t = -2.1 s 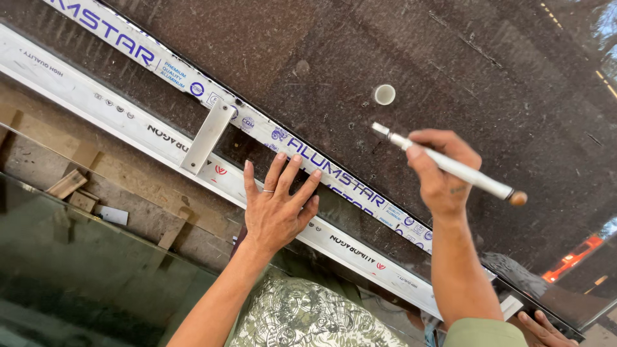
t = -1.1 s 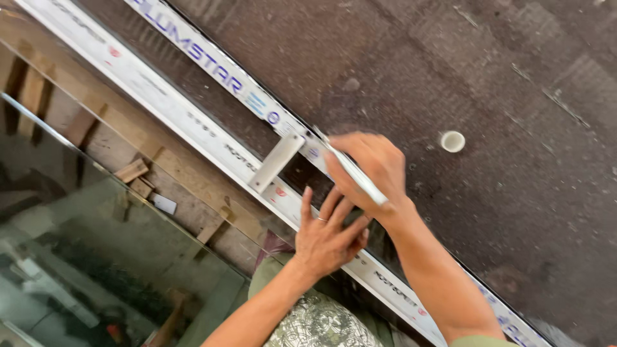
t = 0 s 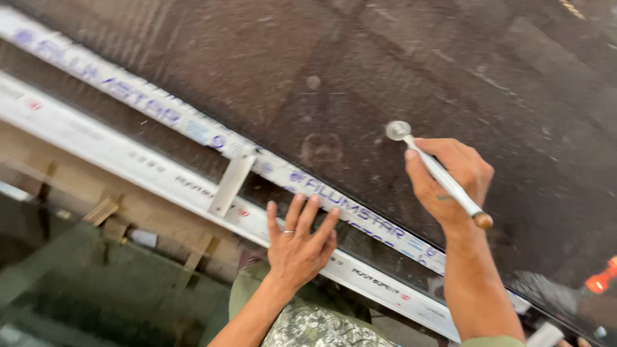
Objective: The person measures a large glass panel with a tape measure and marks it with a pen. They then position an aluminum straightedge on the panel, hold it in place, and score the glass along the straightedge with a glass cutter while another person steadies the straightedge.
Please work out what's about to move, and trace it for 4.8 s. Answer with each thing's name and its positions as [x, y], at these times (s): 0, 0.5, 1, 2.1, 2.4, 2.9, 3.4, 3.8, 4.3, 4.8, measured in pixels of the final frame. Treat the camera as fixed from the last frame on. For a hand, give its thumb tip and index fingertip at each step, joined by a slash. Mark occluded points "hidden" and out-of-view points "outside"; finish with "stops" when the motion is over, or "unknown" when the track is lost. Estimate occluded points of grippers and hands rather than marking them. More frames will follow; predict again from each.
silver glass cutter with brass ball end: [443, 177] [416, 204] [284, 150] [138, 45] [219, 147] [202, 156] [194, 147] [386, 238] [429, 209] [361, 142]
left hand: [328, 230]/[336, 209] [290, 236]/[285, 205] outside outside [125, 64]/[114, 47] [114, 63]/[108, 66] outside [86, 167]/[94, 173] [126, 223]/[134, 231] [46, 211]/[37, 207]
right hand: [414, 151]/[419, 148] [380, 172]/[384, 163] [255, 133]/[254, 120] [82, 31]/[95, 24] [198, 134]/[212, 114] [194, 155]/[188, 120] [181, 145]/[177, 115] [383, 197]/[389, 190] [421, 172]/[423, 172] [334, 122]/[342, 113]

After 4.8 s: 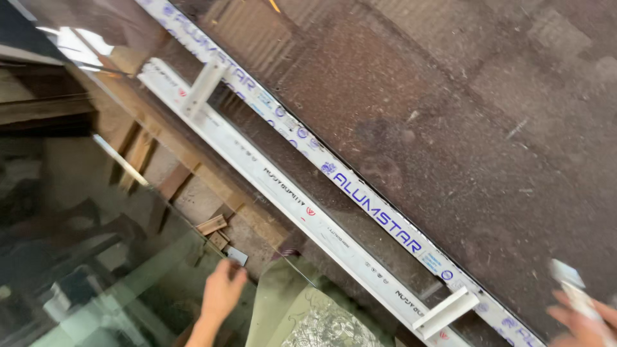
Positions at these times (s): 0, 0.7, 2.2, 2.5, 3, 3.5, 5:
silver glass cutter with brass ball end: [588, 310] [354, 151] outside outside outside outside outside
left hand: [248, 262]/[239, 255] [101, 42]/[76, 13] [185, 55]/[181, 32] [181, 43]/[170, 23] [179, 53]/[167, 30] [68, 10]/outside outside
right hand: [549, 275]/[560, 269] [330, 134]/[336, 123] outside outside outside outside outside

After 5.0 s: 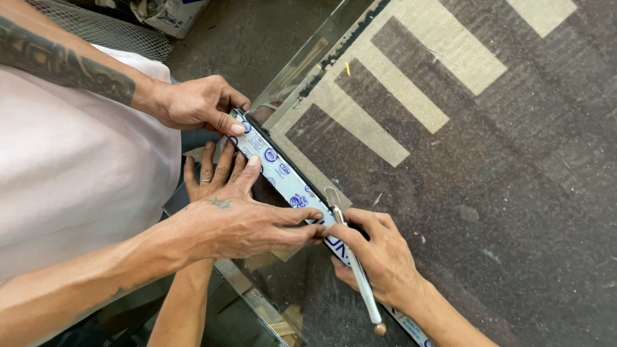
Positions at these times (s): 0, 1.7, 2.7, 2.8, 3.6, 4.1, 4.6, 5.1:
silver glass cutter with brass ball end: [355, 261] [375, 250] outside outside outside outside outside outside
left hand: [289, 218]/[250, 150] [356, 297]/[363, 277] [340, 278]/[352, 251] [345, 277]/[356, 250] outside outside outside/[431, 346] outside
right hand: [337, 262]/[330, 226] [368, 241]/[385, 215] outside outside outside outside outside outside

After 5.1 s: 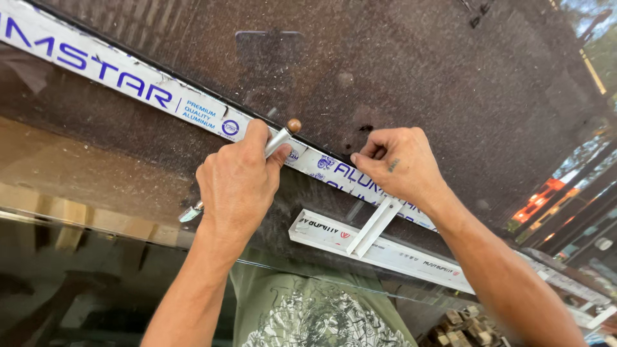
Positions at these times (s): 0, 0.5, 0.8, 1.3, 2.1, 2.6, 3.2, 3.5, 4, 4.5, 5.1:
silver glass cutter with brass ball end: [241, 171] [243, 170] [242, 168] [244, 166] [225, 162] [237, 158] [235, 152] [233, 153] [236, 151] [229, 151] [225, 155]
left hand: [287, 146]/[261, 146] [287, 145]/[261, 146] [288, 143]/[262, 143] [290, 140]/[262, 139] [273, 137]/[243, 136] [281, 132]/[252, 129] [281, 128]/[252, 127] [277, 128]/[250, 126] [280, 128]/[251, 126] [276, 126]/[247, 126] [270, 130]/[242, 128]
right hand: [348, 153]/[359, 156] [352, 154]/[362, 156] [352, 152]/[362, 153] [351, 150]/[360, 150] [337, 144]/[346, 143] [347, 141]/[355, 142] [348, 140]/[360, 143] [340, 138]/[351, 138] [343, 138]/[352, 138] [340, 138]/[353, 137] [338, 128]/[348, 124]

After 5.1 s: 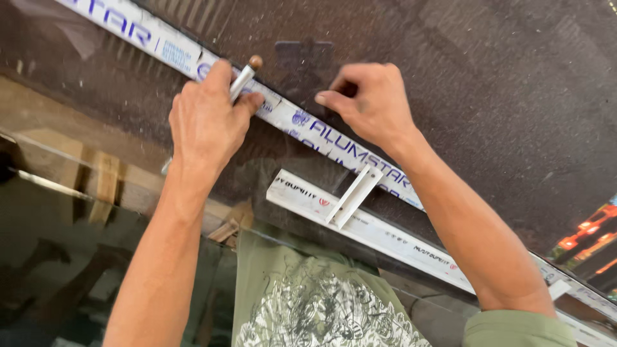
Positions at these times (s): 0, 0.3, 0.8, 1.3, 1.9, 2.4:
silver glass cutter with brass ball end: [212, 115] [204, 121] [204, 123] [207, 111] [353, 70] [427, 72]
left hand: [257, 95]/[230, 90] [252, 100]/[223, 98] [253, 102]/[223, 99] [252, 90]/[225, 88] [393, 90]/[394, 81] [441, 95]/[458, 91]
right hand: [322, 94]/[334, 91] [358, 126]/[333, 118] [387, 145]/[354, 135] [363, 129]/[364, 95] [390, 250]/[381, 246] [336, 284]/[335, 283]

